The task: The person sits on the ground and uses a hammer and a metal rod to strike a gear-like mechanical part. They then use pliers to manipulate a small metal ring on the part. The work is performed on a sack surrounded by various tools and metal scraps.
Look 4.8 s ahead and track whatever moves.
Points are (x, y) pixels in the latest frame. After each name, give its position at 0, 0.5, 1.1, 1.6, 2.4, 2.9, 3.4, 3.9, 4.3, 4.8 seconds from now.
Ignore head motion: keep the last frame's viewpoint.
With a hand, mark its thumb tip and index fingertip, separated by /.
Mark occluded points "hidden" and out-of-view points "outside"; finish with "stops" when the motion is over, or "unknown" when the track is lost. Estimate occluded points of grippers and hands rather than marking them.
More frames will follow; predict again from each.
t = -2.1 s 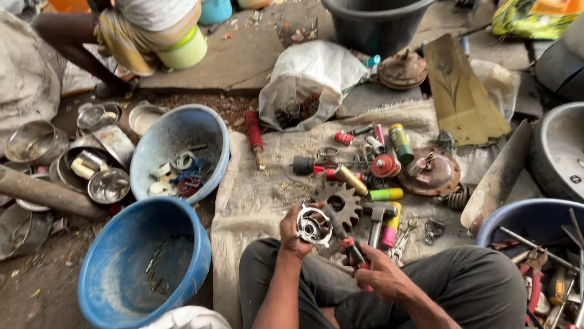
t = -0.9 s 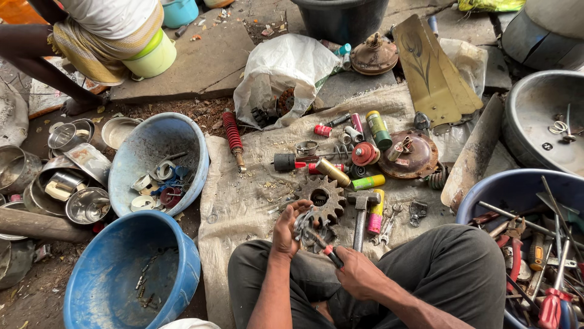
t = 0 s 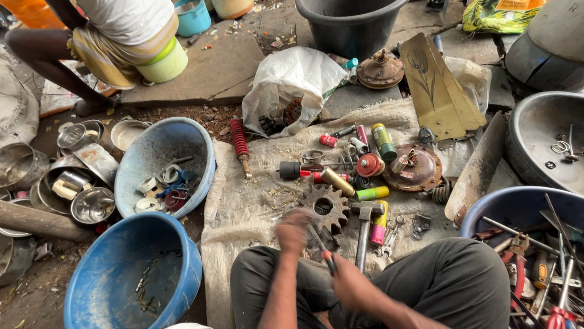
round silver metal housing: (301, 219) (298, 225) (309, 227) (312, 229) (319, 228) (311, 227) (288, 211) (294, 223) stops
red-handled pliers: (327, 255) (328, 263) (323, 257) (324, 256) (328, 258) (327, 256) (311, 309) (326, 277) stops
left hand: (297, 208)/(298, 214) (274, 208)/(289, 225) (289, 211)/(305, 214) (290, 211)/(307, 216) (325, 220)/(315, 222) (320, 221)/(311, 219) (274, 200)/(278, 217) (275, 206)/(287, 215) (275, 205)/(289, 214) (281, 206)/(286, 226)
right hand: (333, 275)/(328, 260) (332, 294)/(324, 281) (328, 280)/(321, 270) (327, 280)/(326, 274) (321, 272)/(331, 274) (322, 274)/(331, 265) (318, 297)/(314, 291) (323, 296)/(319, 288) (326, 292)/(323, 285) (325, 288)/(324, 288)

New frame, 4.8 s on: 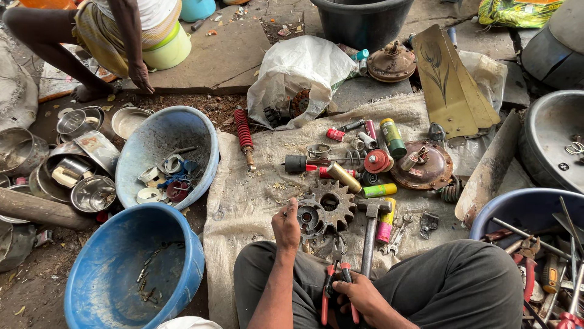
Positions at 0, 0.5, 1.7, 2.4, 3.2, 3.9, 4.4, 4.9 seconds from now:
round silver metal housing: (308, 218) (312, 218) (335, 230) (334, 239) (307, 222) (309, 222) (326, 231) (329, 226)
red-handled pliers: (339, 269) (340, 268) (347, 263) (349, 270) (342, 256) (325, 256) (329, 261) (340, 260)
left hand: (292, 199)/(296, 219) (299, 202)/(303, 203) (341, 222)/(337, 217) (324, 214)/(332, 221) (278, 200)/(295, 208) (286, 199)/(302, 213) (311, 203)/(310, 229) (310, 205)/(323, 214)
right hand: (334, 284)/(333, 283) (347, 296)/(336, 276) (345, 289)/(338, 276) (340, 290)/(345, 273) (342, 278)/(346, 275) (336, 276)/(336, 259) (345, 239)/(339, 234) (348, 239)/(338, 236)

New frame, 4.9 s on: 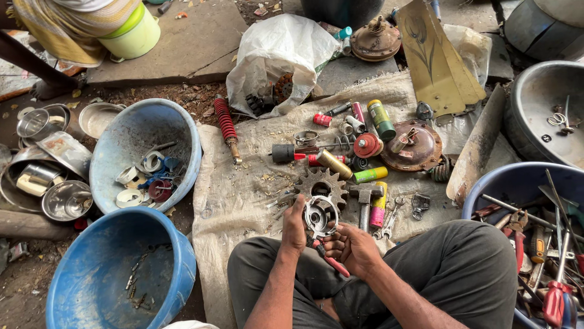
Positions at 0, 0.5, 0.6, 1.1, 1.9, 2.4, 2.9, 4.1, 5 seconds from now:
round silver metal housing: (320, 217) (319, 213) (321, 210) (322, 208) (310, 194) (299, 201) (278, 200) (299, 207) (310, 207)
red-handled pliers: (325, 253) (325, 253) (325, 253) (325, 253) (325, 253) (322, 240) (338, 222) (317, 234) (328, 238)
left hand: (299, 197)/(314, 205) (304, 206)/(316, 192) (309, 214)/(317, 190) (306, 214)/(318, 191) (302, 194)/(299, 182) (271, 189)/(296, 186) (255, 187)/(269, 183) (283, 188)/(294, 191) (310, 208)/(315, 200)
right hand: (341, 227)/(331, 225) (339, 225)/(330, 230) (342, 224)/(332, 228) (339, 222)/(328, 224) (334, 231)/(331, 225) (327, 258)/(337, 255) (343, 259)/(339, 247) (332, 278)/(315, 263) (323, 253)/(318, 265)

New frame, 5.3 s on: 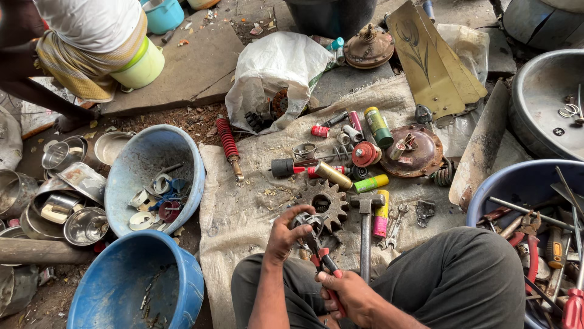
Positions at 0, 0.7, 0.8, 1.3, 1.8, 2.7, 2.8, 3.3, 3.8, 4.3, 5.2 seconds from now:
round silver metal housing: (307, 224) (309, 229) (309, 231) (283, 219) (285, 218) (291, 217) (292, 217) (294, 216) (309, 209) stops
red-handled pliers: (322, 258) (320, 258) (323, 259) (316, 270) (323, 256) (319, 263) (318, 262) (316, 261) (318, 261) (322, 265) (322, 265)
short dark metal rod: (329, 241) (329, 241) (329, 241) (329, 241) (329, 241) (329, 241) (329, 241) (329, 241) (329, 241) (329, 241) (338, 254)
left hand: (308, 230)/(310, 211) (301, 215)/(308, 212) (301, 219)/(308, 214) (261, 202)/(277, 204) (262, 202)/(281, 205) (270, 204)/(284, 206) (272, 204)/(286, 205) (279, 206)/(289, 208) (301, 205)/(303, 195) stops
right hand: (319, 274)/(328, 286) (317, 280)/(323, 281) (320, 286)/(330, 288) (320, 300)/(315, 293) (324, 286)/(327, 276) (329, 284)/(328, 265) (329, 283)/(328, 265) (327, 270)/(333, 254) (327, 273)/(331, 256) (339, 258)/(340, 241) (342, 241)/(348, 244)

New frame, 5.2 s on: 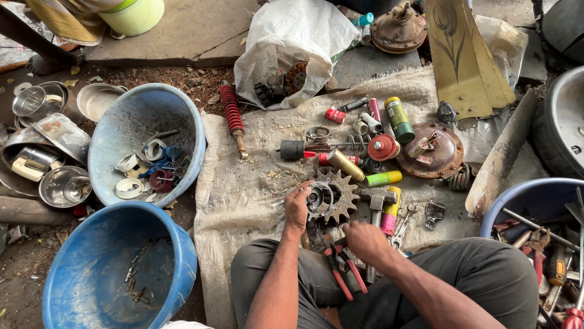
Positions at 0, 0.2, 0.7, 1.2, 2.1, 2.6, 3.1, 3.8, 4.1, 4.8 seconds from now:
short dark metal rod: (341, 241) (364, 229) (350, 207) (359, 235) (341, 198) (337, 195) (331, 196) (322, 192) stops
left hand: (307, 188)/(313, 180) (306, 183)/(314, 178) (305, 184)/(306, 179) (306, 184)/(309, 182) (310, 184)/(309, 182) (308, 185)/(309, 182) (303, 187)/(303, 186) (330, 204)/(329, 194) (326, 201)/(322, 187) (327, 204)/(329, 189)
right hand: (348, 230)/(352, 232) (373, 224)/(367, 219) (357, 216)/(359, 193) (365, 230)/(362, 227) (350, 206)/(347, 188) (346, 203)/(338, 183) (338, 201)/(328, 184) (346, 204)/(315, 180) (363, 188)/(361, 165) (375, 217)/(373, 222)

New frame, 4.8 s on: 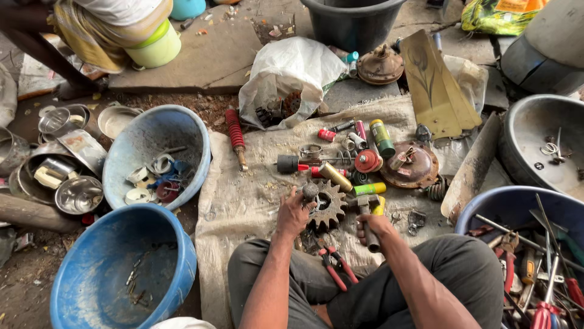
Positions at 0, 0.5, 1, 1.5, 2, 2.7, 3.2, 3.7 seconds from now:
metal-handled hammer: (364, 209) (334, 181) (357, 175) (342, 166) (342, 161) (352, 157) (373, 206) (366, 216)
short dark metal rod: (309, 193) (310, 195) (308, 195) (308, 194) (310, 197) (299, 194) (258, 199) (283, 199)
left hand: (315, 205)/(317, 192) (316, 205)/(315, 189) (313, 203)/(314, 191) (316, 204)/(314, 191) (315, 205)/(315, 191) (311, 199)/(307, 196) (269, 191)/(267, 193) (297, 205)/(289, 208)
right hand: (358, 220)/(356, 225) (346, 223)/(352, 203) (351, 210)/(360, 194) (346, 212)/(354, 190) (349, 210)/(357, 187) (349, 206)/(357, 179) (364, 222)/(364, 224) (339, 219)/(338, 204)

